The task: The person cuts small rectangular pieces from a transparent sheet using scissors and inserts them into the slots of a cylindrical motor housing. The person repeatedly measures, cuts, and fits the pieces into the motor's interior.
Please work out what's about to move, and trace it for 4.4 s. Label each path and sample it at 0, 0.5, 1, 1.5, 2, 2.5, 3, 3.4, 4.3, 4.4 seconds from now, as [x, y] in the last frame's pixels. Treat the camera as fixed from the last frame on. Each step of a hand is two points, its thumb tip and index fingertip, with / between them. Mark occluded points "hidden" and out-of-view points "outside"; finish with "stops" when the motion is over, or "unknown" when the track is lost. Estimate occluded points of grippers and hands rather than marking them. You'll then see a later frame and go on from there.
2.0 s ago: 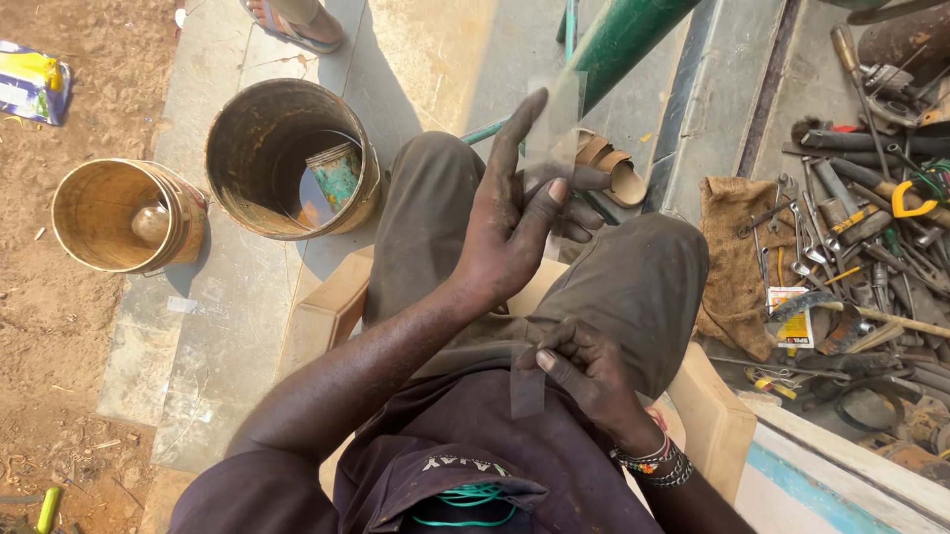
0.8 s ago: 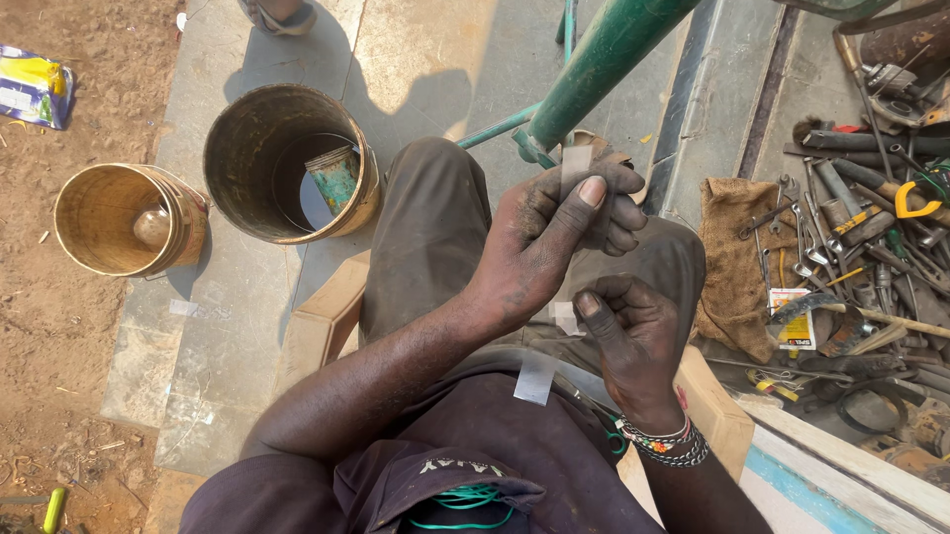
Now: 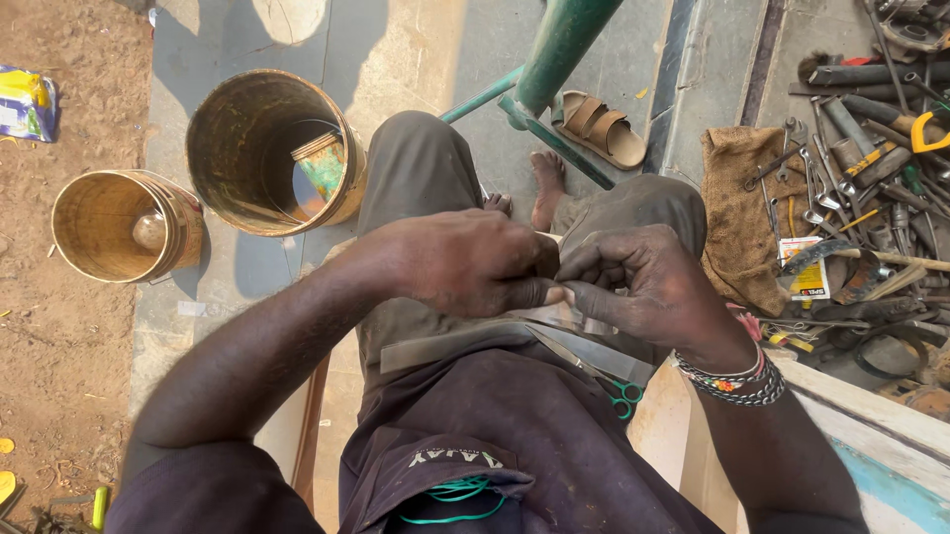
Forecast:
green-handled scissors: [597, 378] [597, 378] [613, 374] [623, 344] [611, 317] [610, 311] [610, 310] [610, 308] [606, 324] [604, 329]
transparent plastic strip: [555, 301] [580, 290] [572, 292] [587, 206] [598, 203] [607, 207] [608, 205] [607, 203] [538, 221] [576, 224]
left hand: [561, 288]/[533, 279] [555, 288]/[529, 312] [552, 286]/[520, 315] [545, 216]/[509, 252] [556, 225]/[520, 251] [558, 221]/[521, 251] [563, 219]/[526, 250] [564, 212]/[531, 252] [530, 247]/[522, 265] [530, 253]/[523, 268]
right hand: [570, 295]/[560, 283] [647, 369]/[653, 351] [636, 412]/[644, 392] [627, 429]/[601, 368] [605, 388]/[583, 331] [604, 387]/[584, 329] [604, 387]/[586, 327] [603, 383]/[586, 323] [597, 394]/[585, 352] [597, 398]/[584, 356]

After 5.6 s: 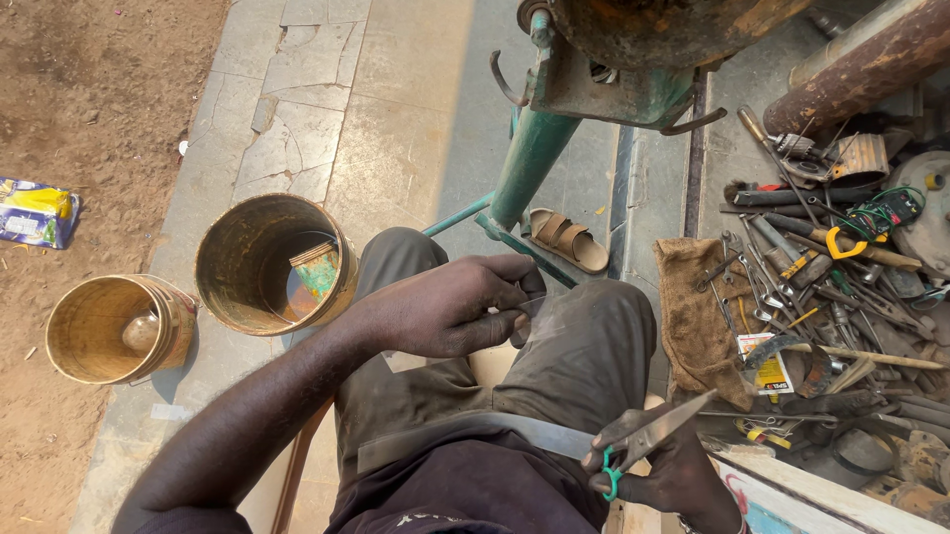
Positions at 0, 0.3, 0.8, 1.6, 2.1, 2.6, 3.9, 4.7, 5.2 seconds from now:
green-handled scissors: [638, 445] [576, 489] [585, 485] stops
transparent plastic strip: [512, 319] [485, 334] [538, 355] [557, 383] [528, 350] hidden [542, 400] [526, 326] [543, 288]
left hand: [516, 328]/[516, 335] [518, 295]/[523, 312] [537, 319]/[563, 312] [517, 311]/[516, 309] [520, 338]/[534, 304] [470, 309]/[477, 308] [433, 239]/[532, 224] [518, 228]/[568, 229] [543, 239]/[583, 219]
right hand: [600, 487]/[609, 448] [617, 525]/[600, 493] [568, 367]/[564, 329] [584, 342]/[572, 332] [532, 357]/[547, 329] [531, 430]/[523, 407] [536, 408]/[523, 401] [547, 343]/[549, 296] [545, 323]/[546, 311]

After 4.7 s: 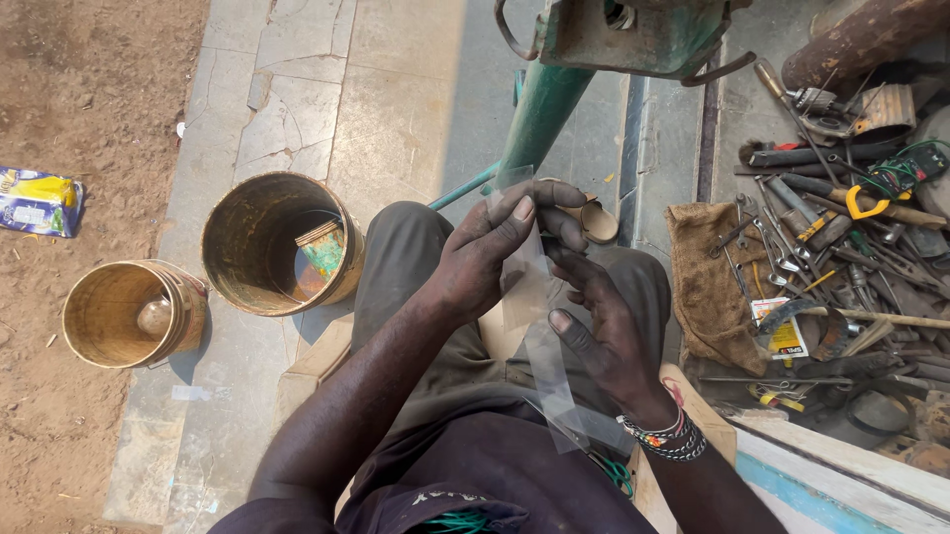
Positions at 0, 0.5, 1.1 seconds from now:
transparent plastic strip: [534, 304] [550, 265] [547, 284]
left hand: [523, 202]/[576, 202] [550, 213]/[591, 190] [567, 223]/[597, 223]
right hand: [556, 320]/[556, 273] [553, 300]/[554, 288] [547, 308]/[552, 288]

